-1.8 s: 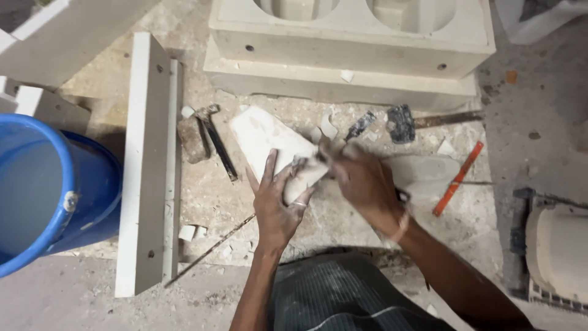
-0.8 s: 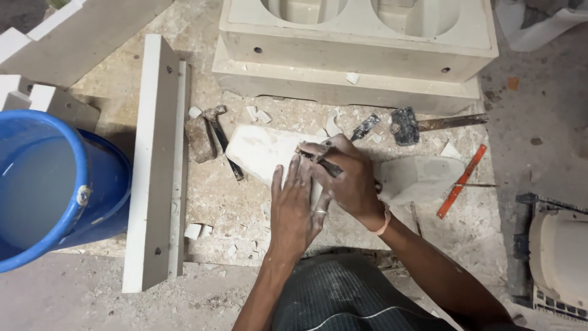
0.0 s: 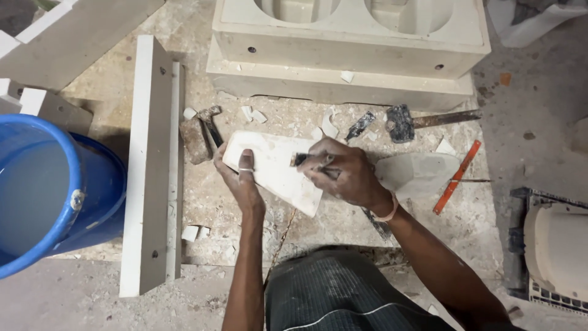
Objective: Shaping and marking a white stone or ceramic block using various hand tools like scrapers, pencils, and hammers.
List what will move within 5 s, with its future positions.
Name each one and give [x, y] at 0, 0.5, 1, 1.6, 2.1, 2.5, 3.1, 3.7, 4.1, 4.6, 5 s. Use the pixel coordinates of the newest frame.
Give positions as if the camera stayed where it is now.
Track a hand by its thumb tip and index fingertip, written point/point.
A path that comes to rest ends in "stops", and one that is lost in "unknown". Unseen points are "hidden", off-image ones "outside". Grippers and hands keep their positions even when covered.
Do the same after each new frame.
white plaster block with embedded metal rods: [278, 169] [278, 156] [291, 156] [291, 158] [281, 151] [284, 153] [282, 158] [287, 159] [290, 157] [295, 161] [296, 162]
small dark metal scraper blade: [316, 165] [333, 172] [334, 179] [315, 180] [329, 181] [307, 166] [307, 166] [300, 184] [302, 185] [320, 198] [322, 197]
left hand: [249, 152]/[228, 143] [242, 149]/[222, 145] [276, 147]/[266, 122] [274, 145]/[268, 122] [264, 140]/[259, 118] [264, 142]/[257, 119] [261, 143]/[251, 125] [267, 148]/[259, 126] [273, 148]/[267, 125] [277, 147]/[272, 123] [275, 147]/[272, 123]
right hand: [305, 177]/[303, 171] [317, 181]/[322, 149] [325, 186]/[325, 157] [334, 176]/[316, 177] [339, 181]/[328, 175] [326, 177]/[308, 161] [327, 175]/[312, 161] [316, 179]/[303, 181] [326, 180]/[312, 184] [340, 175]/[325, 188] [346, 179]/[327, 187]

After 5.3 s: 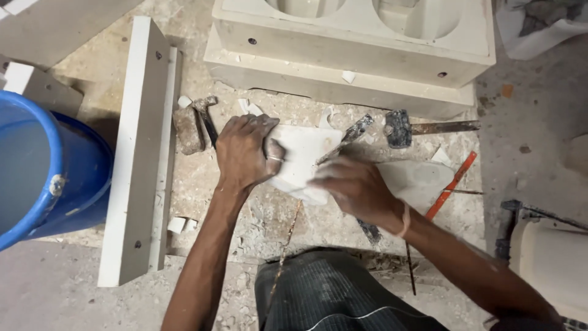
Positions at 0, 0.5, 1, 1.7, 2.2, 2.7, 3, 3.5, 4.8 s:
white plaster block with embedded metal rods: [292, 159] [290, 158] [290, 158] [287, 159] [293, 160] [290, 162] [287, 161] [286, 173] [288, 186]
small dark metal scraper blade: [317, 182] [318, 184] [319, 172] [357, 146] [336, 170] [324, 182] [323, 191] [351, 164] hidden
left hand: [275, 142]/[271, 120] [273, 143]/[269, 119] [276, 141]/[270, 120] [269, 142]/[266, 122] [275, 141]/[269, 123] [272, 146]/[266, 126] [270, 144]/[265, 126] [266, 150]/[265, 133] [271, 162]/[268, 145]
right hand: [326, 185]/[315, 188] [331, 191]/[321, 177] [334, 185]/[325, 172] [364, 160]/[353, 151] [346, 181]/[334, 154] [341, 193]/[323, 176] [343, 196]/[320, 186] [356, 183]/[342, 169] [322, 194]/[310, 182]

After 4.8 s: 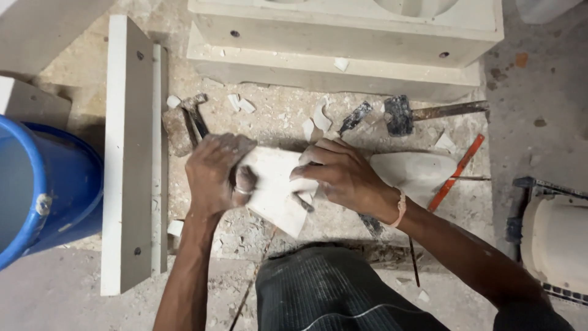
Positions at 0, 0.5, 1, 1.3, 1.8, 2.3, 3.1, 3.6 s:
white plaster block with embedded metal rods: [273, 184] [272, 180] [270, 178] [273, 174] [260, 154] [281, 164] [263, 185] [288, 176]
small dark metal scraper blade: hidden hidden hidden [302, 186] [311, 157] hidden hidden hidden
left hand: [251, 162]/[249, 142] [252, 160]/[256, 136] [250, 155]/[254, 132] [249, 151]/[254, 129] [236, 136]/[237, 117] [253, 142]/[254, 122] [218, 159]/[215, 140] [242, 151]/[236, 132]
right hand: [310, 188]/[295, 178] [306, 180]/[293, 187] [323, 182]/[302, 189] [313, 175]/[295, 179] [318, 168]/[297, 165] [325, 190]/[307, 187] [302, 194]/[288, 197] [272, 137]/[261, 138]

